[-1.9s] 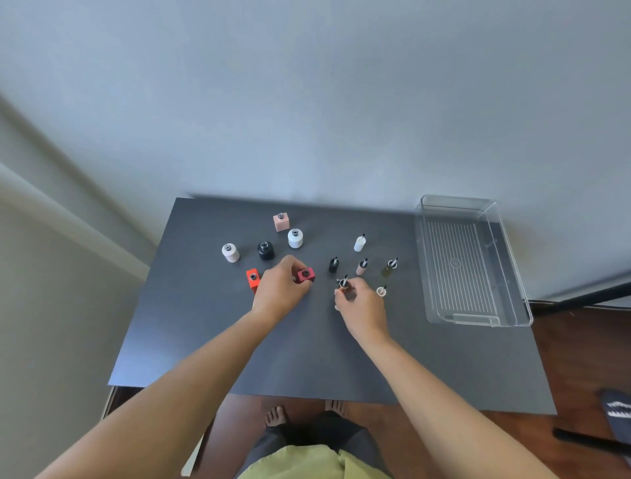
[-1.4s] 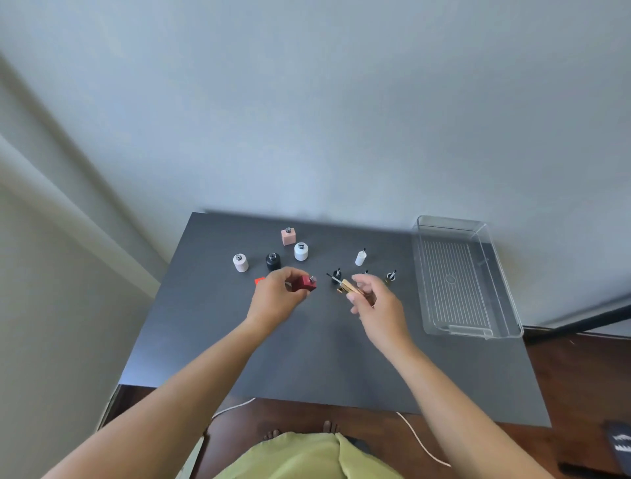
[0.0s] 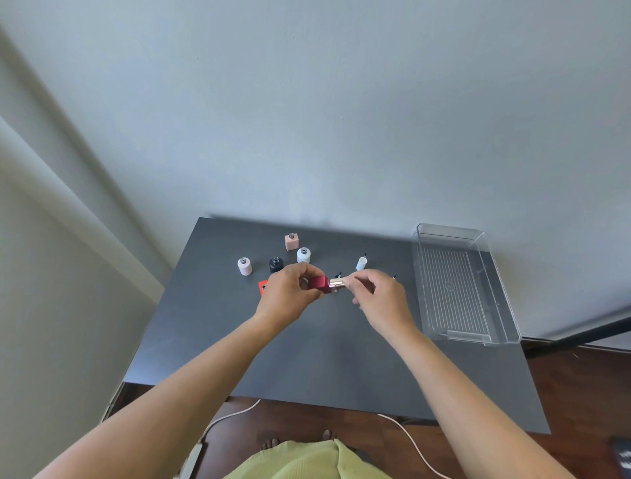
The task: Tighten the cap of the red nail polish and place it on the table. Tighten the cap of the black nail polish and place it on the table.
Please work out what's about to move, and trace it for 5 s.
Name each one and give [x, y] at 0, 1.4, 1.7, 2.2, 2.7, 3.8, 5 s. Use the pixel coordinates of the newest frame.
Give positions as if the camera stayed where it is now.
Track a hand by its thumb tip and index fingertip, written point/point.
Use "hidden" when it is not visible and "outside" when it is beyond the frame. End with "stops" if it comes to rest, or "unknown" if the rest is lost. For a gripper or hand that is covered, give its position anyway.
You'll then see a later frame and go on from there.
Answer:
dark red square nail polish bottle: [317, 283] [319, 284] [321, 286] [323, 285] [325, 304] [315, 313] [306, 316]
gold brush cap: [338, 283] [341, 283] [340, 287] [341, 285] [345, 307] [323, 305] [307, 307]
left hand: [321, 295]/[324, 284] [321, 296]/[324, 284] [322, 297]/[327, 287] [324, 295]/[328, 285] [326, 309]/[332, 298] [318, 315]/[317, 307] [281, 299]/[295, 283]
right hand: [346, 278]/[346, 284] [347, 282]/[353, 274] [350, 283]/[356, 294] [348, 278]/[353, 277] [345, 308]/[347, 309] [337, 309]/[338, 302] [332, 276]/[334, 277]

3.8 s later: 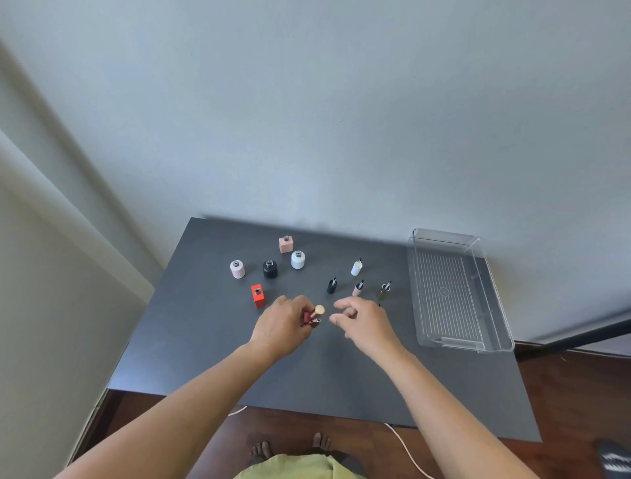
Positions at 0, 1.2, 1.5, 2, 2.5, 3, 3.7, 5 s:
gold brush cap: [317, 311] [301, 313] stops
black round nail polish bottle: [270, 269] [270, 269] [270, 269] [274, 266] [284, 262] [285, 263] [299, 264] [314, 275]
black brush cap: [332, 286] [328, 281] [331, 282] [339, 285] [325, 268] [324, 271] [322, 264] [340, 272]
left hand: [312, 321]/[311, 313] [274, 304]/[289, 287] [269, 272]/[263, 250] [273, 268]/[269, 262] [287, 271]/[293, 253] [283, 271]/[295, 252] [303, 273]/[307, 257] [316, 286]/[322, 269]
right hand: [332, 315]/[333, 307] [327, 281]/[329, 281] [327, 283]/[331, 281] [335, 292]/[334, 281] [324, 277]/[321, 267] [324, 276]/[319, 265] [329, 262]/[329, 259] [347, 278]/[340, 268]

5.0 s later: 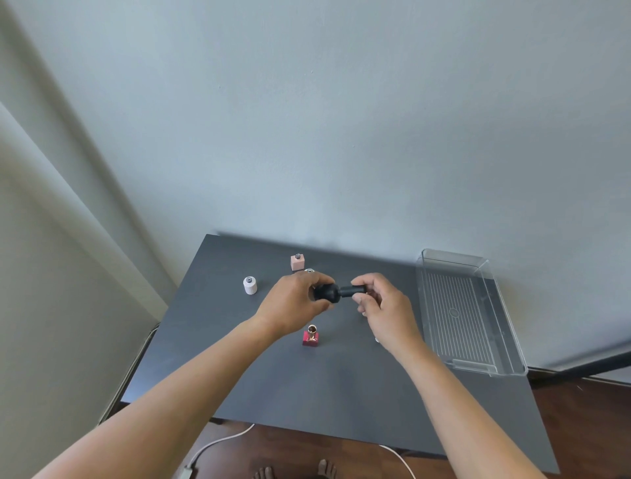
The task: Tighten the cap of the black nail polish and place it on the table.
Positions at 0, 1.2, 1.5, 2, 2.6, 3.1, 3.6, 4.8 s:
black round nail polish bottle: [326, 292] [330, 288] [325, 287] [329, 288] [332, 288] [333, 289] [335, 295] [302, 296]
black brush cap: [352, 290] [353, 291] [351, 289] [350, 290] [355, 292] [353, 292] [358, 299] [311, 285]
left hand: [328, 303]/[335, 287] [332, 299]/[336, 281] [328, 298]/[332, 281] [331, 298]/[336, 281] [333, 298]/[338, 281] [334, 300]/[340, 282] [336, 302]/[342, 284] [306, 308]/[308, 288]
right hand: [359, 297]/[352, 287] [362, 273]/[358, 313] [351, 297]/[351, 283] [355, 283]/[353, 290] [365, 276]/[359, 310] [362, 292]/[358, 295] [359, 300]/[351, 296] [383, 294]/[374, 292]

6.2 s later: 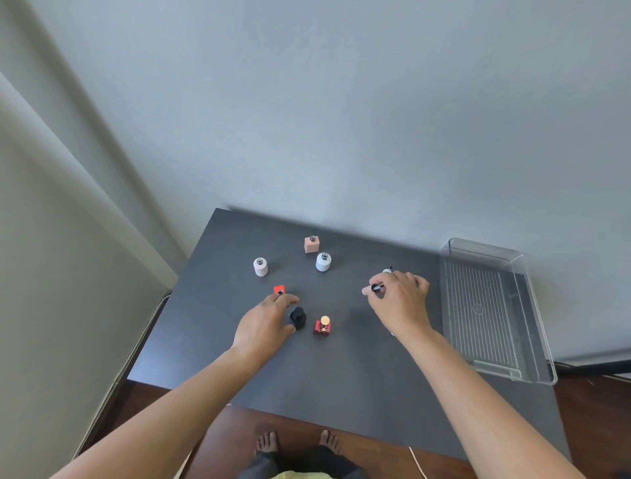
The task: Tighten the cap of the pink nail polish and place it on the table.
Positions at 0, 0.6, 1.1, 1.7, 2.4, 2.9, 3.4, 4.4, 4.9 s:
pink square nail polish bottle: [312, 244] [312, 244] [314, 242] [321, 241] [310, 265] [311, 266] [320, 271] [331, 270] [333, 272]
pink brush cap: [371, 289] [360, 287] [364, 288] [376, 275] [361, 265] [355, 268] [352, 267] [361, 269] [359, 273]
left hand: [287, 324]/[294, 298] [298, 252]/[295, 232] [314, 246]/[308, 238] [324, 246]/[314, 241] [307, 272]/[314, 264] [310, 272]/[314, 264] [323, 276]/[330, 265] [333, 276]/[340, 267] [334, 277]/[341, 268]
right hand: [374, 285]/[371, 285] [359, 287]/[358, 285] [362, 285]/[365, 283] [376, 275]/[368, 257] [360, 269]/[353, 264] [356, 272]/[349, 267] [370, 270]/[358, 253] [372, 271]/[369, 267] [368, 257]/[365, 275]

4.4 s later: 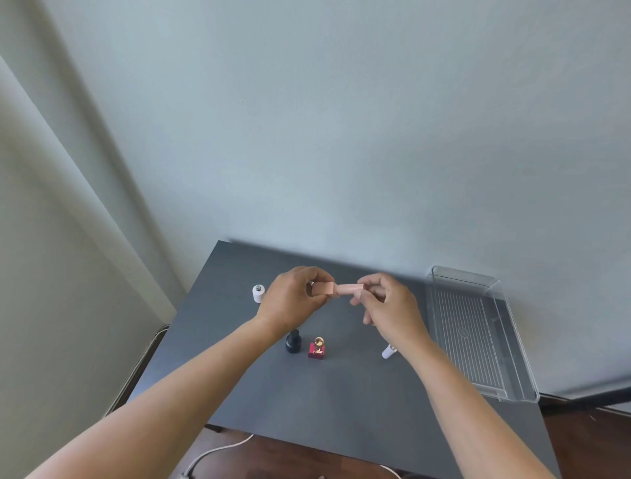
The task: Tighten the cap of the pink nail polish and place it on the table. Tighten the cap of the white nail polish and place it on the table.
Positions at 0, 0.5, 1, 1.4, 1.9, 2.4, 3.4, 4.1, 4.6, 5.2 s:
pink square nail polish bottle: [323, 288] [325, 290] [332, 292] [332, 292] [333, 300] [335, 313] [315, 310] [317, 325] stops
pink brush cap: [350, 289] [349, 292] [353, 296] [359, 297] [359, 305] [355, 320] [326, 305] [321, 320] stops
left hand: [326, 296]/[332, 288] [327, 297]/[333, 289] [333, 297]/[340, 289] [333, 298]/[340, 290] [336, 308]/[343, 297] [332, 311]/[339, 303] [321, 307]/[313, 308] [311, 325]/[314, 320] [308, 332]/[317, 318] [321, 273]/[311, 272]
right hand: [361, 291]/[357, 287] [356, 276]/[355, 295] [361, 284]/[365, 317] [360, 304]/[361, 295] [360, 306]/[358, 295] [361, 319]/[355, 324] [377, 305]/[371, 301] [381, 297]/[383, 293] [381, 301]/[377, 304] [385, 289]/[384, 290]

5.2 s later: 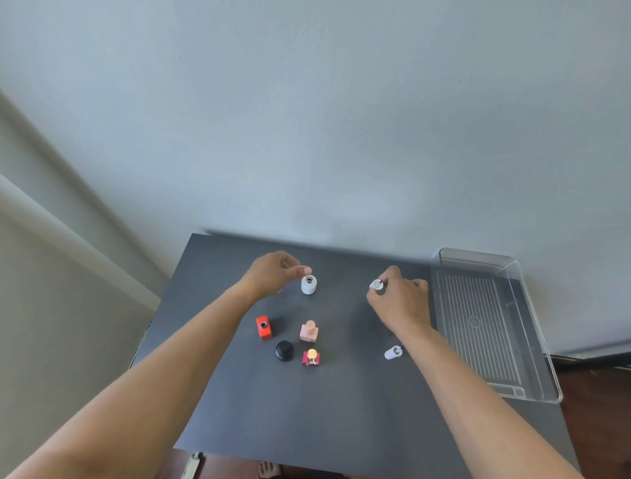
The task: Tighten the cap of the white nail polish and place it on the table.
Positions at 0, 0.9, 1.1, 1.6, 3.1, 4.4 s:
white round nail polish bottle: [309, 285] [315, 274] [315, 276] [314, 298] [341, 330] [342, 333]
white brush cap: [377, 285] [360, 282] [360, 289] [362, 310] [369, 347] [374, 344]
left hand: [310, 272]/[299, 269] [314, 287]/[313, 272] [315, 289]/[314, 273] [314, 309]/[315, 295] [341, 343]/[350, 327] [342, 348]/[353, 329]
right hand: [385, 285]/[384, 285] [362, 283]/[354, 278] [362, 288]/[352, 278] [364, 309]/[354, 291] [378, 329]/[379, 351] [369, 345]/[375, 330]

